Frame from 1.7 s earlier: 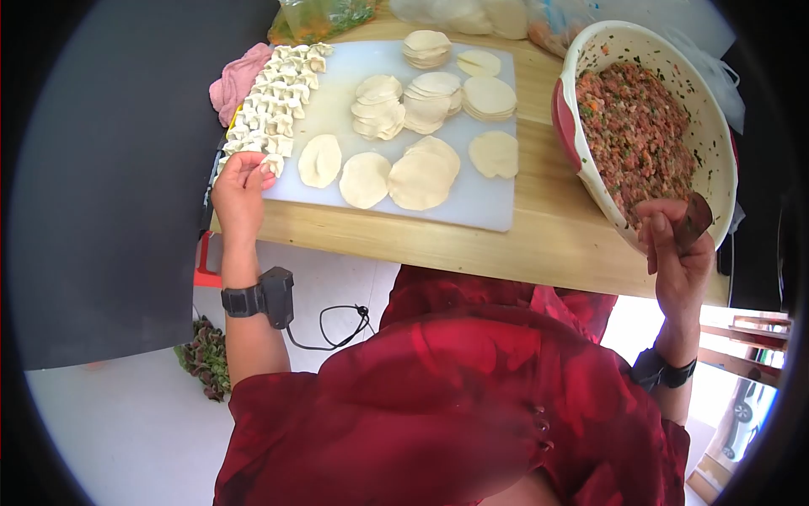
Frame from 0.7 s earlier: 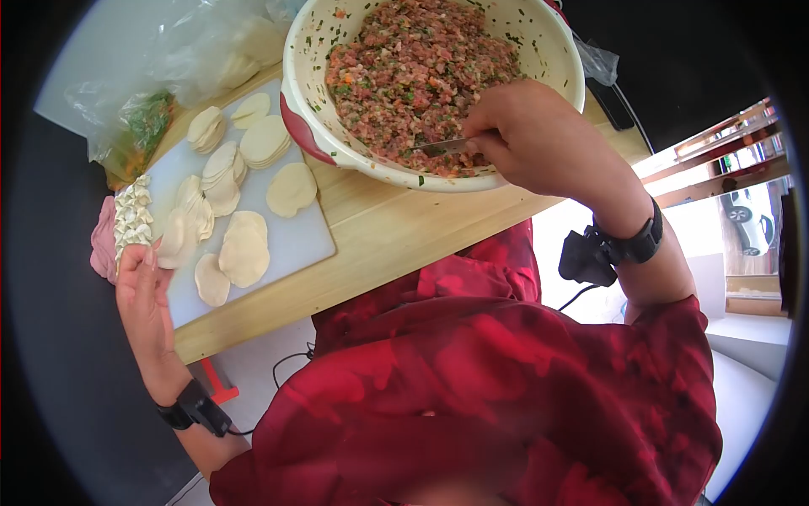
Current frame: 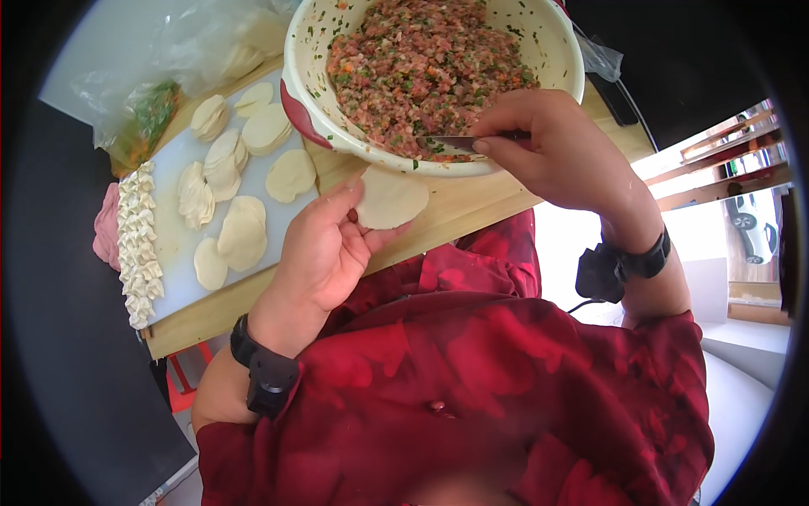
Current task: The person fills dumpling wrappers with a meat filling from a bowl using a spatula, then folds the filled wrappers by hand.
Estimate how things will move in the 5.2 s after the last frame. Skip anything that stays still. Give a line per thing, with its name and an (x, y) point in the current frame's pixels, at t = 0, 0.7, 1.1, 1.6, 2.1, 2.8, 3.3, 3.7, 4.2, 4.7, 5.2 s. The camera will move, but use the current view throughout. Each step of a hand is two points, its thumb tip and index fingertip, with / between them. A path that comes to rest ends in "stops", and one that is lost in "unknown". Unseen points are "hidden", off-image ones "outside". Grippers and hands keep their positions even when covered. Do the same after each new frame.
flat metal spatula: (461, 140) (438, 214) (444, 159) (379, 150) (374, 145) (346, 174) (414, 100) (465, 96) (499, 91) (474, 91) (437, 107)
round dumpling wrapper: (391, 197) (387, 204) (366, 183) (365, 188) (363, 187) (348, 187) (203, 253) (157, 305) stops
round dumpling wrapper: (210, 263) (210, 263) (210, 263) (210, 263) (210, 263) (210, 263) (210, 263) (210, 263) (210, 263) (214, 265) (229, 244)
left hand: (354, 181)/(383, 173) (338, 195)/(375, 183) (309, 183)/(355, 161) (306, 194)/(367, 161) (317, 191)/(341, 167) (341, 195)/(329, 195) (189, 259)/(183, 251) (149, 306)/(148, 302) (152, 312)/(138, 304) (217, 291)/(206, 278) (200, 246)/(213, 224)
right hand: (492, 142)/(486, 139) (491, 209)/(469, 197) (469, 200)/(464, 175) (398, 196)/(406, 179) (387, 199)/(399, 166) (370, 182)/(358, 179) (386, 157)/(362, 164) (423, 144)/(408, 152) (465, 137)/(453, 135) (504, 128)/(494, 120) (472, 102)/(465, 95)

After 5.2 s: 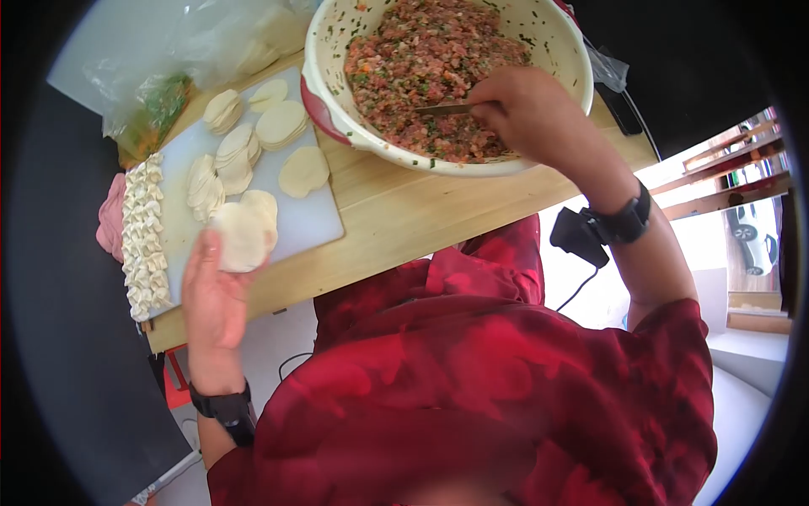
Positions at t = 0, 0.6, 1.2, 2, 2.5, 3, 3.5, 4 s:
flat metal spatula: (451, 109) (461, 137) (428, 172) (466, 106) (459, 105) (504, 81) (471, 99) (432, 138)
round dumpling wrapper: (238, 237) (392, 191) (382, 198) (403, 145) (402, 133) (401, 121) (405, 117) (417, 105)
left hand: (210, 236)/(223, 216) (370, 182)/(391, 169) (331, 187)/(370, 174) (353, 121)/(390, 106) unknown
right hand: (485, 105)/(479, 99) (486, 135)/(482, 132) (491, 180)/(461, 160) (534, 141)/(505, 108) (523, 127)/(502, 104) (537, 106)/(524, 94) (515, 116)/(501, 110) (467, 144)/(460, 116)

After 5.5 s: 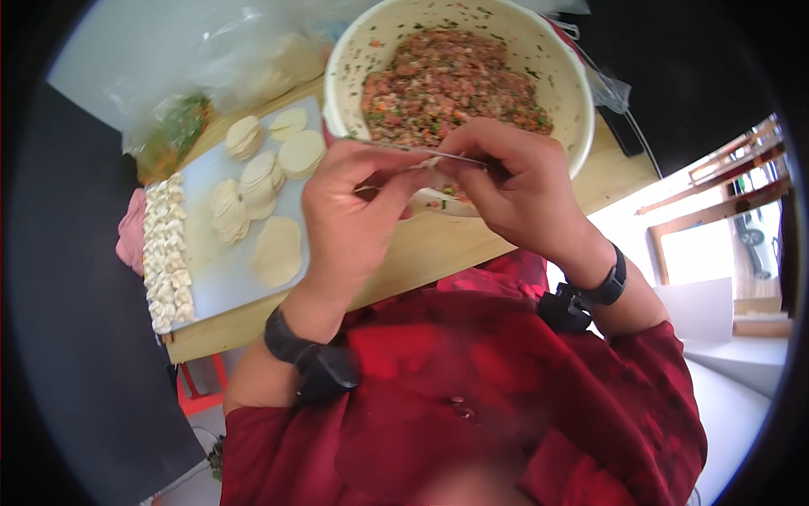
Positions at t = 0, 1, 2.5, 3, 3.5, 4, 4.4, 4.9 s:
flat metal spatula: (423, 152) (510, 111) (504, 128) (465, 157) (278, 215) (270, 245) (270, 227) (241, 189)
round dumpling wrapper: (427, 166) (185, 171) stops
round dumpling wrapper: hidden hidden hidden hidden hidden hidden (276, 276) (239, 279)
round dumpling wrapper: hidden hidden (277, 257) (277, 259) (287, 269) (286, 279) (291, 263) (260, 260)
left hand: (418, 174)/(420, 155) (180, 168)/(181, 165) (262, 259)/(259, 248) (262, 263)/(266, 251) (273, 270)/(266, 248) (273, 273)/(274, 267) (288, 280)/(274, 262) (249, 263)/(255, 246)
right hand: (449, 170)/(451, 161) (493, 142)/(478, 150) (523, 164)/(515, 160) (483, 209)/(463, 202) (300, 244)/(294, 233) (293, 265)/(290, 255) (290, 250)/(296, 241) (257, 242)/(272, 234)

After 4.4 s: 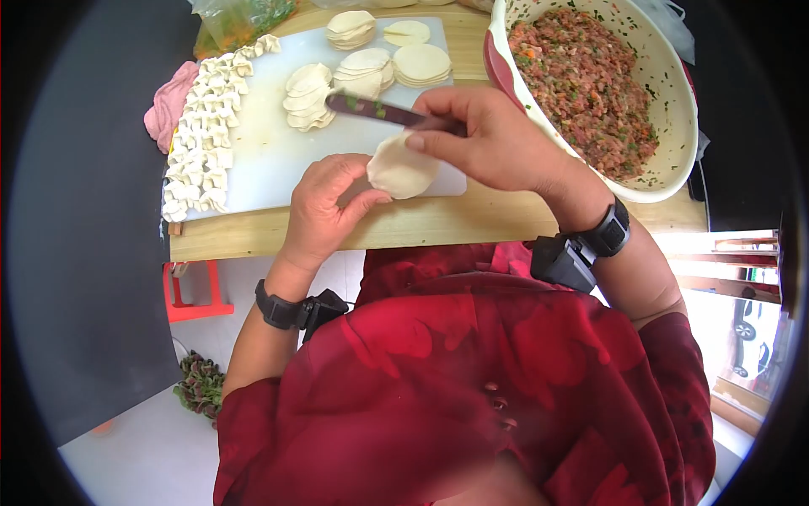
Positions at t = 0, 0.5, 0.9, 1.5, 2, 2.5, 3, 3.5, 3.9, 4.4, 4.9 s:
flat metal spatula: (393, 114) (426, 41) (404, 81) (409, 101) (430, 123) (467, 122) (434, 119) (361, 105) (387, 99) (417, 104) (418, 110)
round dumpling wrapper: (399, 168) (407, 138) (388, 155) (394, 155) (401, 183) (308, 176) (266, 166) stops
round dumpling wrapper: (406, 164) (416, 134) (398, 151) (399, 148) (423, 179) (444, 163) (431, 170) stops
round dumpling wrapper: hidden (365, 148) (360, 146) (351, 144) (351, 144) (351, 144) (365, 152) (355, 163) (365, 166) (374, 171) (357, 163)
round dumpling wrapper: hidden hidden hidden hidden hidden hidden (375, 142) (364, 153) (377, 159) (392, 160) (389, 157)
left hand: (376, 187)/(370, 160) (332, 154)/(354, 134) (407, 168)/(399, 125) (392, 160)/(391, 116) (410, 178)/(403, 147) (308, 167)/(306, 147) (363, 173)/(363, 153) (362, 172)/(348, 155) (342, 151)/(346, 148) (347, 154)/(342, 151) (344, 156)/(338, 160)
right hand: (414, 148)/(417, 142) (424, 108)/(429, 113) (391, 138)/(404, 144) (397, 154)/(410, 157) (426, 160)/(424, 163) (468, 161)/(472, 159) (439, 150)/(448, 153) (369, 148)/(377, 143) (383, 153)/(386, 136) (403, 159)/(399, 140) (405, 157)/(406, 149)

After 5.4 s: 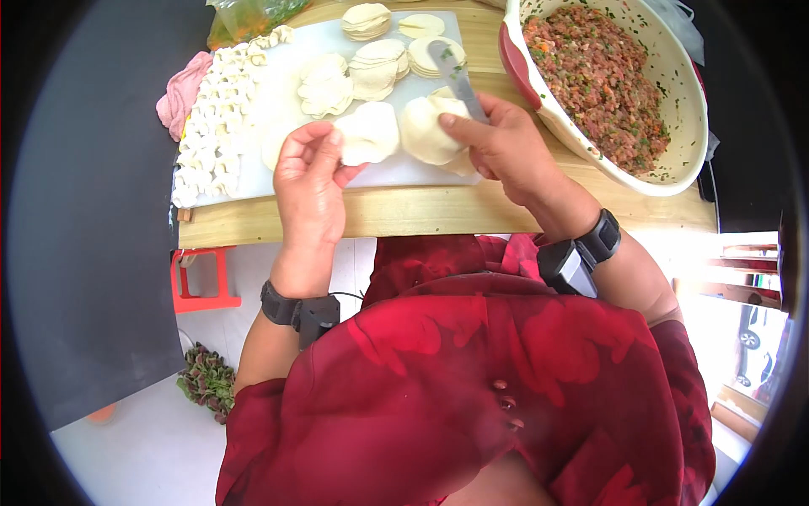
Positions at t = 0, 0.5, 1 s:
round dumpling wrapper: (367, 134) (368, 158) hidden
left hand: (342, 135)/(335, 128) (342, 150)/(342, 127) (404, 139)/(406, 123)

